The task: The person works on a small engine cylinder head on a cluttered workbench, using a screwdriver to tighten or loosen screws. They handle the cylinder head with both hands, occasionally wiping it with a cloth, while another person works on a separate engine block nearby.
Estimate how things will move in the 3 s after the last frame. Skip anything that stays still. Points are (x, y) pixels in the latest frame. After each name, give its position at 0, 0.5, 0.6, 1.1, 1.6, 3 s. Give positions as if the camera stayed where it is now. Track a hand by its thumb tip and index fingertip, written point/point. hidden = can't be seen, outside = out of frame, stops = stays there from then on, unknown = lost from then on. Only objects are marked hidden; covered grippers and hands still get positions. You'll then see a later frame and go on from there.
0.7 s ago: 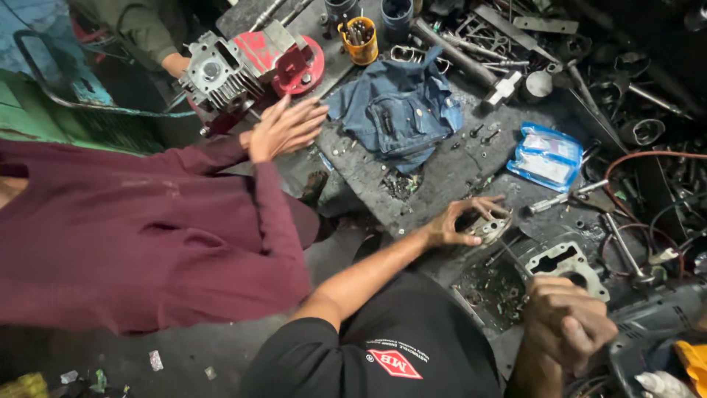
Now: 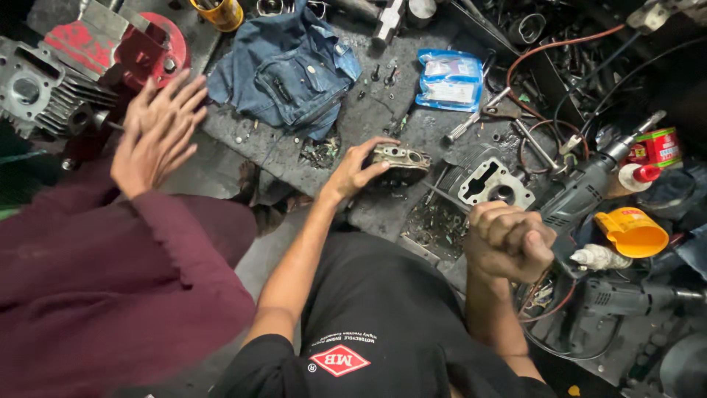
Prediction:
small metal cylinder head: (399, 165) (419, 172) (421, 171) (421, 170) (424, 189) (415, 173)
screwdriver: (453, 200) (451, 184) (450, 182) (444, 171) hidden hidden
left hand: (388, 167)/(395, 143) (427, 188)/(421, 153) (428, 188)/(424, 153) (432, 187)/(427, 151) (428, 204)/(432, 170) (388, 155)/(412, 162)
right hand: (531, 237)/(518, 248) (504, 207)/(496, 225) (498, 191)/(491, 216) (486, 190)/(481, 199) (501, 224)/(508, 223) (550, 239)/(529, 260)

